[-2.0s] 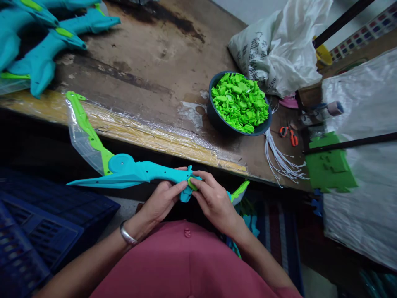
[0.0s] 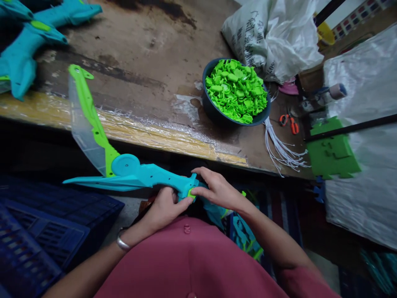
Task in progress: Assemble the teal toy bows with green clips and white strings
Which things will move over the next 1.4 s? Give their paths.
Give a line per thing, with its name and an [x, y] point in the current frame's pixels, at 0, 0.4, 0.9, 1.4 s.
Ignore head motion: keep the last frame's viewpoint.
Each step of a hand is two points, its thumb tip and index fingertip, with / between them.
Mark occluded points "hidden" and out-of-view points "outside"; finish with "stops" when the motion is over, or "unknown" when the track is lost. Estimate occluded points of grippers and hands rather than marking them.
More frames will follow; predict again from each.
teal toy bow: [188, 185] [189, 188] [178, 204] [191, 197]
green plastic clip: [192, 194] [190, 196] [175, 214] [189, 204]
white string: hidden hidden [270, 136] [259, 136]
left hand: [194, 198]/[192, 192] [190, 200]/[180, 202] [174, 198]/[180, 188] [189, 189]/[199, 179]
right hand: [189, 191]/[190, 174] [187, 196]/[193, 181] [270, 148]/[268, 148] [246, 159]/[243, 162]

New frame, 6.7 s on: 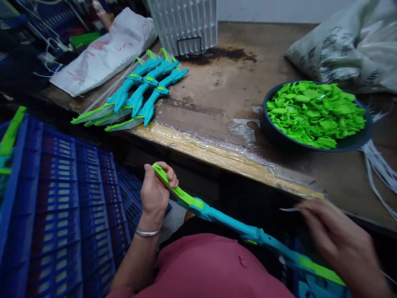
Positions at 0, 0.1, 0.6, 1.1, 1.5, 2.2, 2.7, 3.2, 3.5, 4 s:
teal toy bow: [251, 234] [254, 244] [149, 218] [152, 216] [154, 213] [232, 247] [232, 232] [241, 230] [231, 229] [231, 228]
white string: [295, 209] [248, 199] [157, 219] [158, 219] [154, 219] [321, 258] [320, 244] [316, 240] [310, 238] [314, 239]
left hand: [147, 162]/[166, 169] [143, 169]/[169, 174] [131, 206]/[159, 214] [136, 205]/[160, 212] [139, 201]/[164, 207] [188, 175]/[196, 173] [203, 175]/[205, 180] [206, 177]/[209, 181] [206, 173]/[208, 182] [208, 173]/[207, 182]
right hand: [295, 217]/[292, 215] [258, 199]/[250, 202] [174, 217]/[166, 226] [170, 217]/[162, 221] [164, 216]/[160, 220] [197, 182]/[192, 186] [214, 182]/[212, 186] [212, 175]/[214, 180] [214, 178]/[208, 182] [217, 175]/[210, 182]

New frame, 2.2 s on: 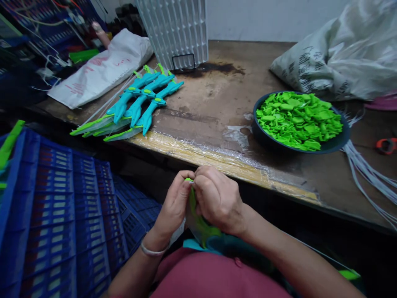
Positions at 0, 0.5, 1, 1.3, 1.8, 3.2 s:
teal toy bow: [233, 247] [232, 232] [240, 230] [231, 229] stops
white string: [310, 248] [309, 236] [306, 233] [301, 232] [304, 233] [305, 238]
left hand: [188, 180]/[195, 178] [202, 179]/[204, 184] [205, 181]/[208, 185] [205, 177]/[207, 186] stops
right hand: [197, 186]/[193, 190] [213, 185]/[211, 189] [210, 179]/[212, 184] [212, 182]/[207, 185] [215, 179]/[209, 186] [211, 181]/[207, 182]

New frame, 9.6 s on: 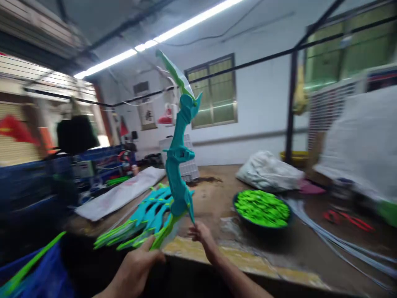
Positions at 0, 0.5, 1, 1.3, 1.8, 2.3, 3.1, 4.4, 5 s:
teal toy bow: [177, 155] [296, 260] [231, 247] [215, 238] [235, 275] [244, 285] [242, 289] [242, 295] [229, 282]
green plastic clip: hidden hidden hidden hidden hidden [250, 283] [246, 287] [245, 295] [227, 289]
left hand: [156, 263]/[163, 266] outside [238, 252]/[232, 256] [222, 238]/[217, 232] [236, 274]/[237, 272] [248, 297]/[244, 282] [249, 294]/[248, 287] [242, 293]/[242, 286] [222, 280]/[223, 271]
right hand: [197, 221]/[190, 223] [298, 264]/[275, 261] [265, 253]/[260, 247] [256, 212]/[258, 210] [254, 206]/[256, 206] [255, 288]/[250, 284] [249, 285]/[249, 291] [250, 230]/[252, 236] [261, 211]/[259, 210]

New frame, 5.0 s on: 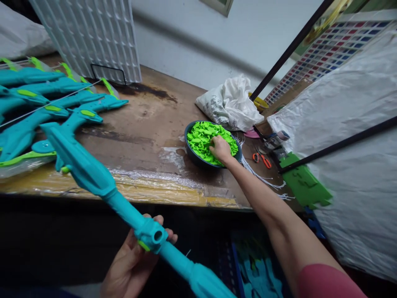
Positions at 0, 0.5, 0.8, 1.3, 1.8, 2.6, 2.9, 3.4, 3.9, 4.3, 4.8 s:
teal toy bow: [151, 233] [154, 268] [163, 286] [163, 295] [169, 287] [183, 290] [183, 273] [179, 270] [179, 276] outside outside
green plastic clip: [144, 245] hidden hidden hidden hidden hidden [188, 281] [185, 279] [182, 283] outside hidden
green plastic clip: hidden [197, 185] [173, 271] [170, 294] [173, 276] [185, 276] [187, 258] [184, 278] outside outside outside
left hand: [139, 239]/[145, 218] [141, 259]/[155, 243] [159, 286]/[162, 263] [166, 295]/[167, 272] [167, 249]/[171, 256] outside/[185, 278] [188, 286]/[183, 268] [185, 279]/[179, 263] [181, 283]/[172, 259] outside outside
right hand: [212, 146]/[210, 145] [202, 184]/[199, 185] [179, 289]/[170, 293] outside outside/[169, 283] outside/[183, 286] [187, 272]/[184, 265] [180, 273]/[178, 253] [178, 278]/[178, 268] outside outside

